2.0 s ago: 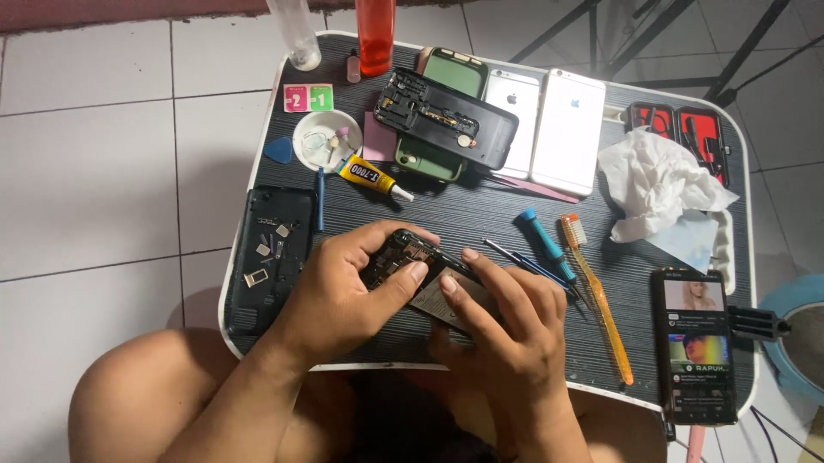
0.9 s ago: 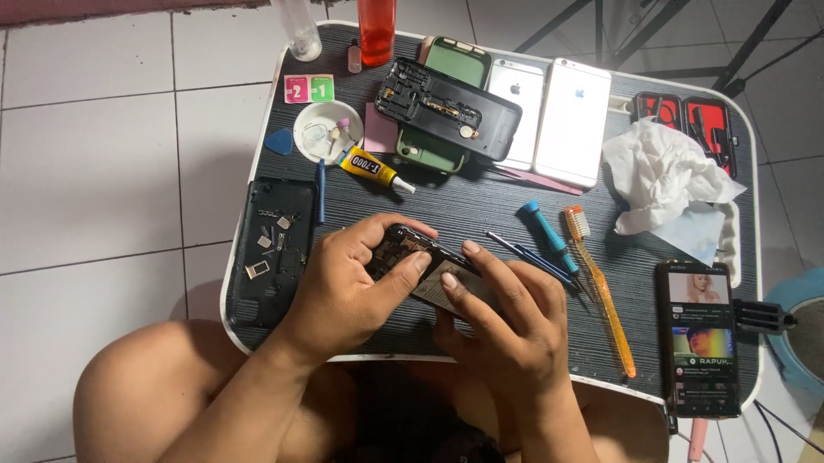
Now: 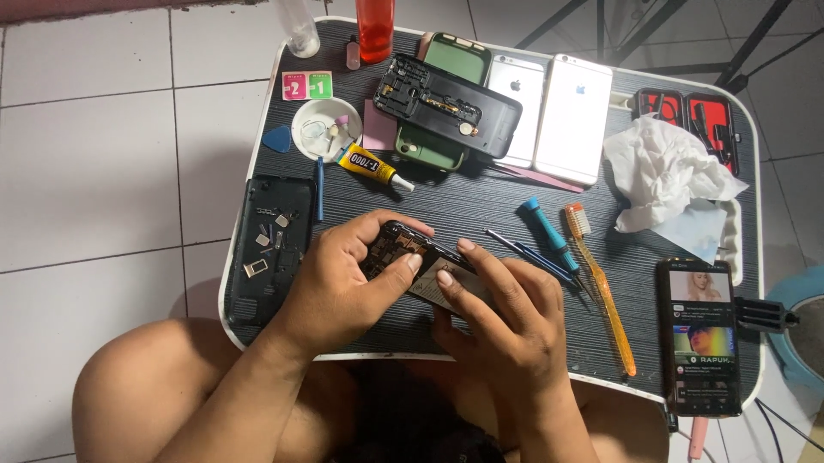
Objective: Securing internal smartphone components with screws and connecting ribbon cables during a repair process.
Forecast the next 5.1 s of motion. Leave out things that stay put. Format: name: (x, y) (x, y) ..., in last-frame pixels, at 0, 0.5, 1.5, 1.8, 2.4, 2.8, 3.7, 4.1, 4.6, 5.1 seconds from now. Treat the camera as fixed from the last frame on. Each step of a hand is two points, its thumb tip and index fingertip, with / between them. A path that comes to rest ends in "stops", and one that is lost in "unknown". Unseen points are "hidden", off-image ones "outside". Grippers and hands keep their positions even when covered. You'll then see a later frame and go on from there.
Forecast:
opened smartphone with exposed battery and circuit board: (431, 273) (430, 271) (434, 271) (437, 269) (463, 284) (469, 287) (457, 280) (455, 275) (439, 295) (428, 291)
left hand: (408, 269)/(428, 239) (416, 260)/(426, 239) (409, 258)/(426, 228) (405, 253)/(416, 192) (453, 293)/(484, 267) (455, 296)/(487, 251) (440, 287)/(479, 255) (437, 286)/(472, 250) (445, 305)/(465, 238) (435, 275)/(464, 242)
right hand: (444, 308)/(438, 280) (440, 305)/(437, 280) (433, 312)/(435, 274) (440, 309)/(447, 266) (513, 277)/(509, 242) (520, 270)/(517, 256) (505, 286)/(503, 247) (566, 248)/(572, 224) (534, 189)/(541, 183) (549, 195)/(551, 183)

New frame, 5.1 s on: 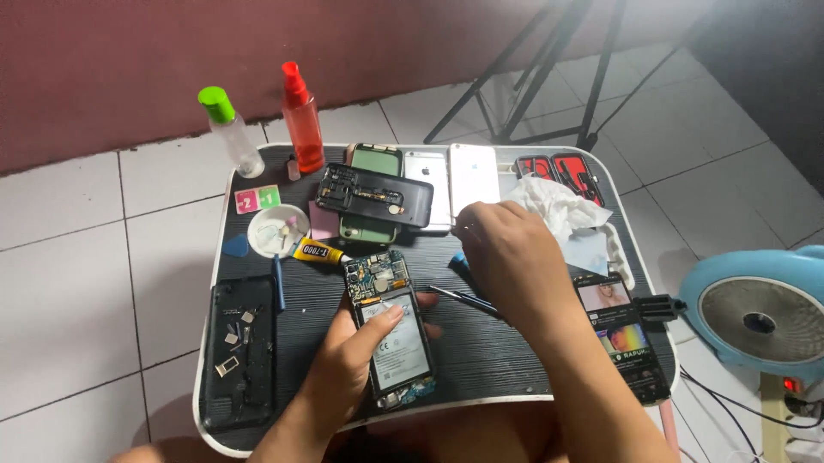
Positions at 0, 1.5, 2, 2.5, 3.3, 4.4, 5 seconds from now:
opened smartphone with exposed battery and circuit board: (390, 329) (418, 322) stops
pink tweezers: hidden (492, 317) (513, 305) (501, 309) (497, 309) (492, 310) (489, 313)
left hand: (393, 314)/(413, 285) (417, 315)/(409, 251) (436, 310)/(436, 280) (438, 304)/(431, 274) (441, 309)/(432, 279) (434, 309)/(396, 238) (437, 306)/(408, 240)
right hand: (466, 238)/(464, 229) (461, 305)/(470, 300) (488, 300)/(494, 289) (467, 301)/(470, 286) (460, 300)/(466, 293) (456, 304)/(461, 296) (452, 307)/(457, 298)

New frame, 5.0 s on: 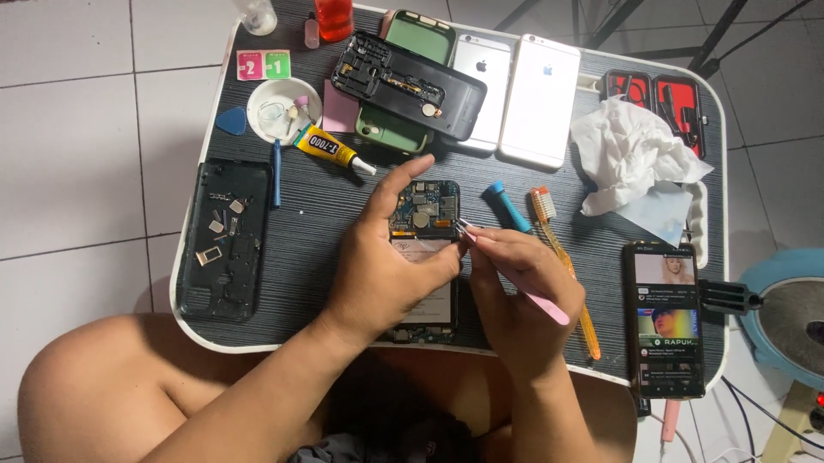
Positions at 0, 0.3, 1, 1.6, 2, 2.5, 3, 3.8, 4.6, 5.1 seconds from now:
left hand: (452, 253)/(430, 162) (451, 256)/(426, 161) (450, 258)/(435, 175) (447, 258)/(439, 182) (452, 256)/(435, 183) (449, 254)/(433, 183) (447, 253)/(429, 179) (445, 247)/(431, 172) (440, 244)/(432, 177) (438, 240)/(434, 177)

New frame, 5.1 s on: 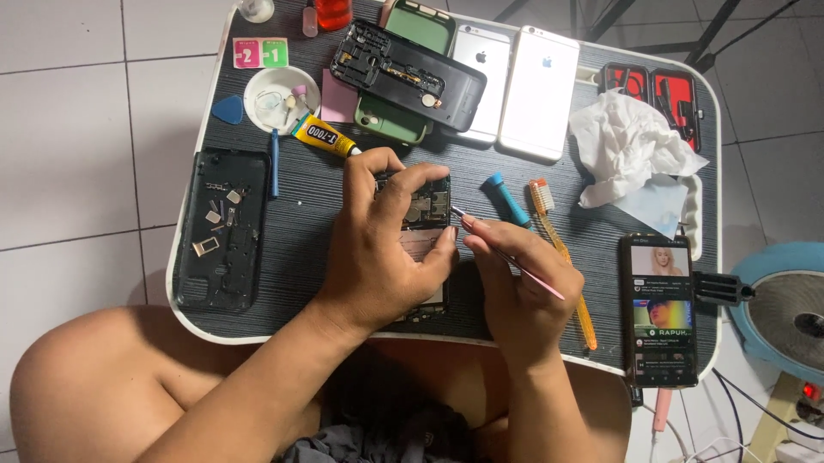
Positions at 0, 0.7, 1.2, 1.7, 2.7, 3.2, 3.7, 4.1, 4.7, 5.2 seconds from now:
pink tweezers: (512, 260) (536, 251) (514, 254) (546, 240) (527, 234) (525, 231) (520, 231) hidden hidden hidden
left hand: (440, 231)/(437, 166) (445, 228)/(440, 170) (444, 232)/(441, 171) (446, 229)/(438, 169) (447, 232)/(440, 164) (449, 231)/(441, 187) (425, 210)/(428, 151) (415, 206)/(392, 121) (434, 214)/(433, 168) (444, 216)/(447, 181)
right hand: (467, 244)/(474, 229) (497, 232)/(497, 224) (498, 238)/(480, 203) (524, 226)/(512, 219) (505, 215)/(484, 214) (500, 216)/(485, 215) (497, 214)/(479, 215) (542, 206)/(546, 207) (462, 212)/(442, 212) (473, 216)/(450, 217)

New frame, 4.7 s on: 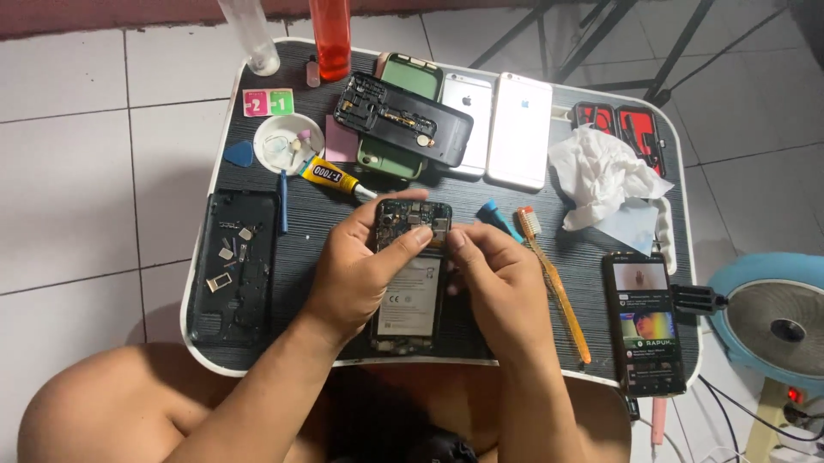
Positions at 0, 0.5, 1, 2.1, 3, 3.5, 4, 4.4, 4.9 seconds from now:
opened smartphone with exposed battery and circuit board: (409, 277) (416, 281) (419, 279) (421, 276) (437, 285) (439, 291) (430, 265) (433, 260) (433, 259)
left hand: (432, 240)/(429, 200) (441, 241)/(441, 210) (408, 231)/(441, 202) (429, 244)/(440, 216) (432, 240)/(427, 235) (440, 249)/(443, 252) (424, 220)/(434, 213) (428, 232)/(428, 187) (429, 232)/(418, 187)
right hand: (455, 237)/(438, 237) (466, 240)/(445, 242) (464, 238)/(451, 242) (462, 238)/(447, 240) (465, 243)/(449, 255) (462, 250)/(458, 271) (450, 265)/(439, 243) (451, 261)/(439, 242) (450, 262)/(441, 236)

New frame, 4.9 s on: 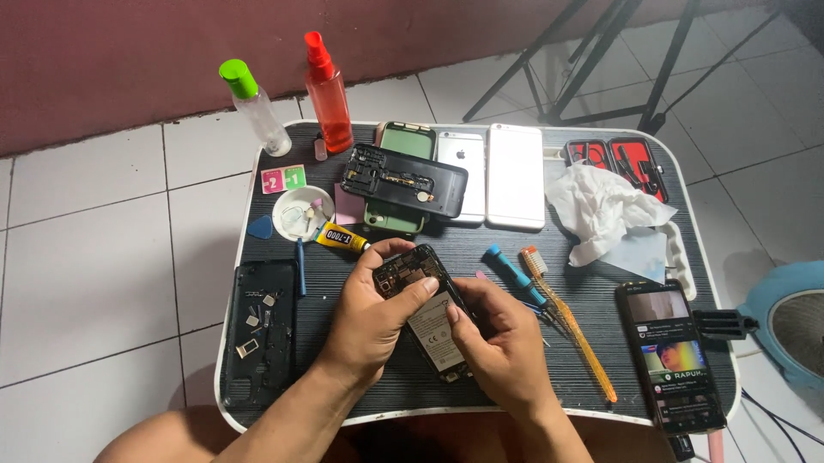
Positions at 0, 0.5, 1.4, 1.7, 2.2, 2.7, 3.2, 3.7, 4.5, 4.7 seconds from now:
opened smartphone with exposed battery and circuit board: (434, 314) (430, 308) (437, 299) (437, 301) (438, 299) (433, 295) (431, 293) (427, 301) (435, 314) (452, 304)
left hand: (427, 288)/(413, 246) (411, 276)/(422, 241) (420, 300)/(422, 238) (419, 298)/(423, 238) (426, 316)/(419, 234) (421, 311)/(414, 234) (426, 310)/(409, 232) (432, 298)/(407, 232) (453, 315)/(432, 249) (454, 323)/(451, 315)
right hand: (449, 316)/(439, 292) (430, 338)/(438, 279) (420, 329)/(448, 273) (420, 327)/(447, 274) (429, 326)/(452, 273) (421, 323)/(435, 286) (415, 319)/(433, 282) (430, 320)/(445, 284) (464, 296)/(454, 312) (485, 286)/(470, 297)

